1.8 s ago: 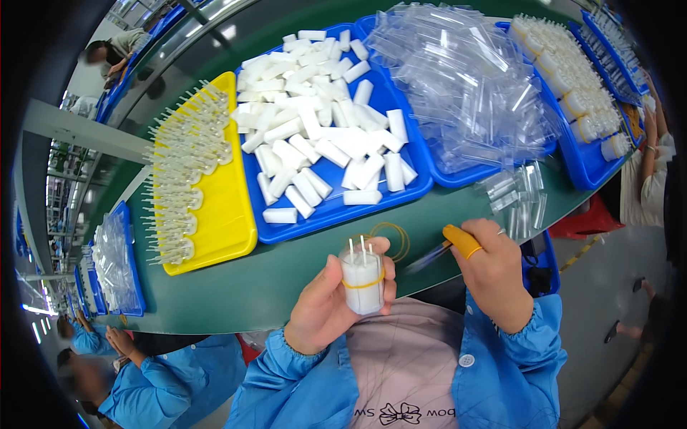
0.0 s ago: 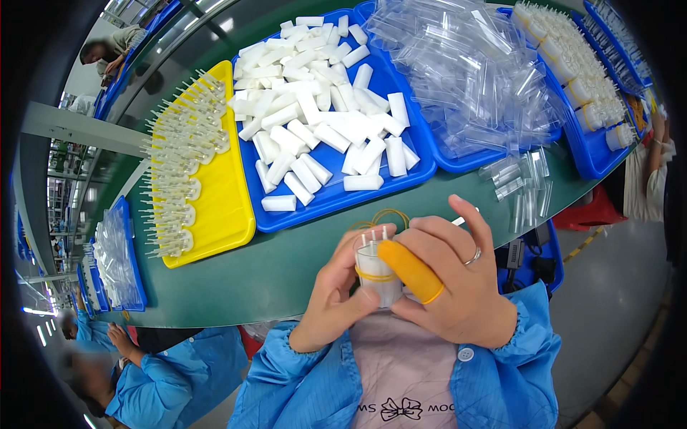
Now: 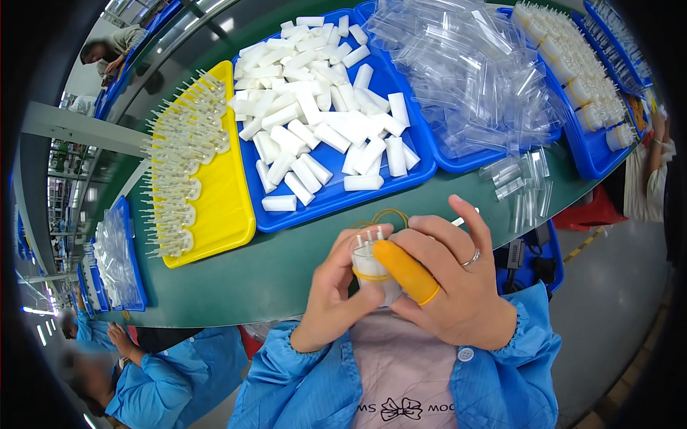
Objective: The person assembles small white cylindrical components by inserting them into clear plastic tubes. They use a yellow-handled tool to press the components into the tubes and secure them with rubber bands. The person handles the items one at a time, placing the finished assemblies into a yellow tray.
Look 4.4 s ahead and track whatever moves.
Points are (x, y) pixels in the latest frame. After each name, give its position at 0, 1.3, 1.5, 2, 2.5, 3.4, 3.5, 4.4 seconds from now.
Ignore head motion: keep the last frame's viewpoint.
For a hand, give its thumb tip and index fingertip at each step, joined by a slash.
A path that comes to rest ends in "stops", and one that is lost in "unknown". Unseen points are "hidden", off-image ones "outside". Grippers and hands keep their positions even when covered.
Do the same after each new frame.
white cylindrical assembly with rubber band: (375, 275) (388, 272) (383, 268) (403, 291) (625, 136) stops
round white base with prongs: hidden hidden hidden hidden hidden (172, 241) (176, 239) (249, 271)
left hand: (384, 289)/(375, 223) (370, 270)/(389, 229) (383, 277)/(383, 221) (376, 294)/(412, 251) (270, 266)/(292, 241) (181, 243)/(166, 233) (181, 242)/(170, 231) (256, 284)/(236, 275)
right hand: (399, 290)/(391, 247) (402, 294)/(393, 248) (399, 285)/(384, 247) (416, 317)/(395, 244) (623, 141)/(635, 131) (470, 143)/(467, 124) (428, 129)/(423, 112) (447, 142)/(438, 124)

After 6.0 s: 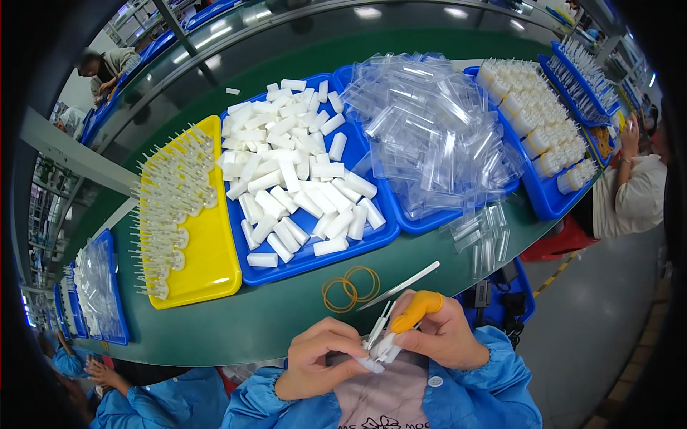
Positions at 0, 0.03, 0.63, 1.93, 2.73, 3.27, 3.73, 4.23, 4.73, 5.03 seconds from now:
round white base with prongs: (374, 354) (373, 353) (364, 346) (300, 324) (296, 316) (352, 347) (365, 342) (359, 341) (326, 316) (325, 319)
white plastic segment: (389, 345) (387, 345) (376, 344) (311, 312) (303, 304) (363, 347) (377, 341) hidden hidden hidden
white plastic segment: hidden hidden hidden hidden hidden (402, 289) (398, 291) (362, 337) hidden hidden
left hand: (368, 365)/(362, 349) (367, 364)/(361, 347) (357, 357)/(351, 339) (297, 336)/(284, 324) (292, 328)/(280, 317) (341, 363)/(342, 354) (349, 360)/(358, 351) (345, 346)/(343, 324) (309, 329)/(309, 309) (306, 328)/(305, 305)
right hand: (397, 344)/(395, 326) (398, 344)/(396, 324) (396, 340)/(387, 317) (422, 264)/(417, 243) (368, 203)/(354, 190) (420, 275)/(410, 252) (409, 279)/(408, 256) (378, 327)/(373, 305) (377, 218)/(373, 211) (380, 214)/(375, 205)

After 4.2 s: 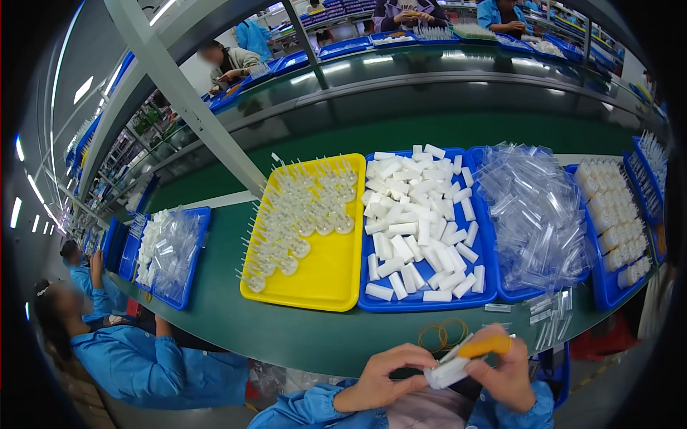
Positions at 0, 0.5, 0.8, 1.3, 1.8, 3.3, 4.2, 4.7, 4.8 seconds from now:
round white base with prongs: (442, 373) (419, 349) (419, 351) (428, 359) (434, 368) stops
white plastic segment: hidden hidden (460, 246) (472, 313) (455, 323) (439, 349) hidden hidden hidden
white plastic segment: hidden hidden hidden hidden hidden hidden (467, 314) (452, 346) (446, 358)
left hand: (423, 378)/(432, 358) (402, 356)/(407, 340) (401, 354)/(406, 336) (411, 366)/(418, 349) (414, 379)/(420, 373) (423, 383)/(425, 367) (420, 386)/(424, 381) (419, 392)/(427, 389) (418, 392)/(427, 390)
right hand: (466, 362)/(468, 344) (477, 281)/(476, 275) (481, 278)/(480, 270) (476, 315)/(473, 288) (471, 315)/(458, 296) (453, 337)/(449, 327) (477, 299)/(469, 301) (459, 336)/(458, 331) (456, 346)/(456, 338)

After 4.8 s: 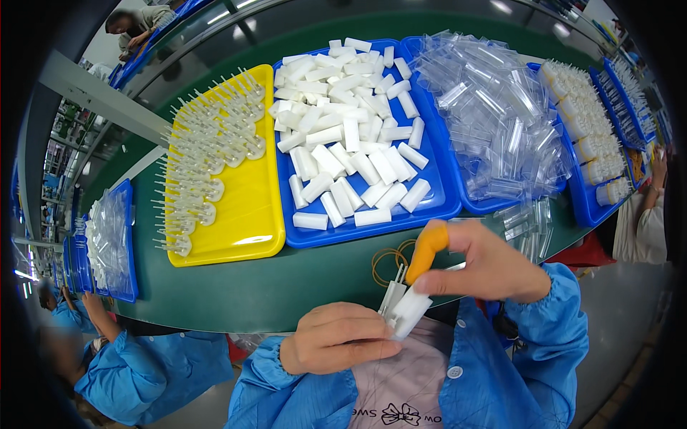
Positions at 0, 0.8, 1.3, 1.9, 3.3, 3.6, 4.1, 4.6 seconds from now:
round white base with prongs: (398, 316) (393, 304) (387, 278) (399, 293) (413, 325) (425, 331) (418, 318) (368, 272)
left hand: (386, 345)/(395, 346) (384, 311)/(376, 293) (375, 296)/(374, 284) (382, 320)/(402, 313) (396, 350)/(396, 348) (401, 361)/(406, 356) (420, 350)/(402, 298) (355, 291)/(344, 243)
right hand: (419, 288)/(418, 276) (412, 279)/(405, 260) (422, 228)/(418, 208) (422, 211)/(415, 189) (422, 334)/(420, 289) (446, 357)/(445, 313) (433, 327)/(436, 292) (462, 255)/(465, 237)

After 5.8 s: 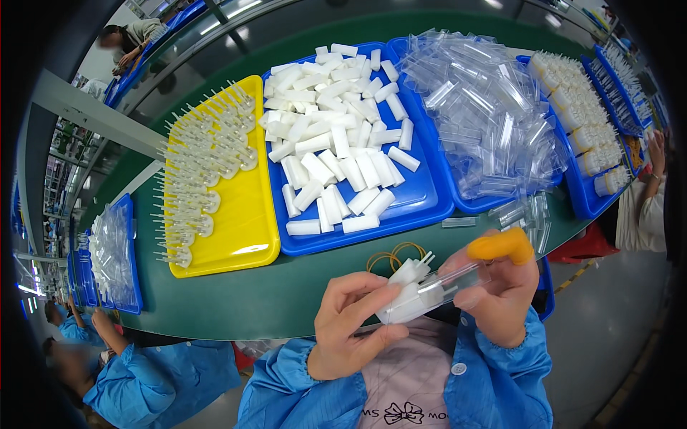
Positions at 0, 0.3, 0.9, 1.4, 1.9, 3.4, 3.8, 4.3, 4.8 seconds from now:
round white base with prongs: (405, 297) (405, 301) (409, 299) (390, 277) (406, 277) (393, 274) (409, 284) (423, 297) (417, 275)
clear plastic sleeve: hidden hidden hidden hidden hidden (502, 245) (468, 261) (471, 279) (457, 270)
left hand: (410, 332)/(395, 288) (411, 337)/(404, 301) (407, 330)/(408, 301) (394, 310)/(368, 267) (392, 305)/(381, 266) (380, 302)/(353, 251) (405, 314)/(386, 269) (414, 326)/(418, 292) (402, 307)/(393, 267)
right hand: (449, 306)/(472, 250) (442, 318)/(471, 259) (446, 310)/(469, 258) (456, 283)/(467, 248) (461, 282)/(471, 255) (510, 252)/(523, 203) (470, 266)/(485, 217) (471, 294)/(487, 242) (477, 271)/(487, 242)

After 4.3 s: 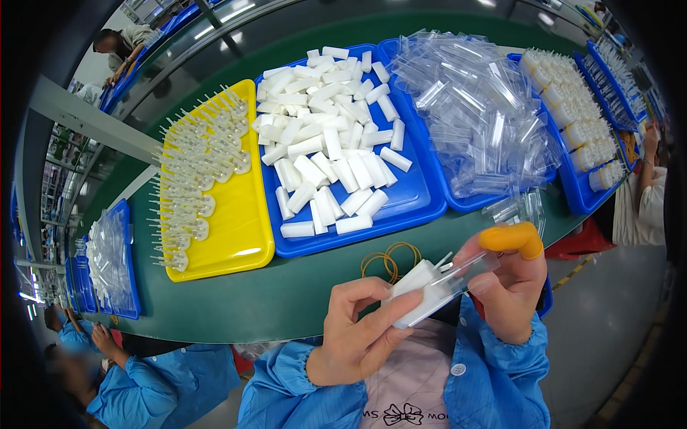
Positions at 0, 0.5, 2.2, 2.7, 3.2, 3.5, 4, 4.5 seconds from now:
round white base with prongs: (416, 296) (410, 274) (358, 266) (352, 264) (399, 290) (417, 299) (434, 298) (439, 299)
clear plastic sleeve: (464, 277) (450, 268) hidden hidden hidden hidden hidden hidden
clear plastic sleeve: hidden hidden hidden (562, 253) (476, 290) (487, 290) (487, 278) (496, 276)
left hand: (409, 326)/(412, 291) (396, 307)/(386, 267) (337, 285)/(339, 251) (334, 280)/(322, 236) (383, 317)/(363, 277) (411, 329)/(386, 282) (422, 331)/(411, 286) (426, 332)/(422, 290)
right hand: (464, 292)/(479, 240) (471, 268)/(479, 240) (545, 260)/(538, 240) (552, 264)/(563, 250) (475, 307)/(489, 263) (492, 300)/(509, 257) (507, 278)/(512, 241) (515, 275)/(519, 240)

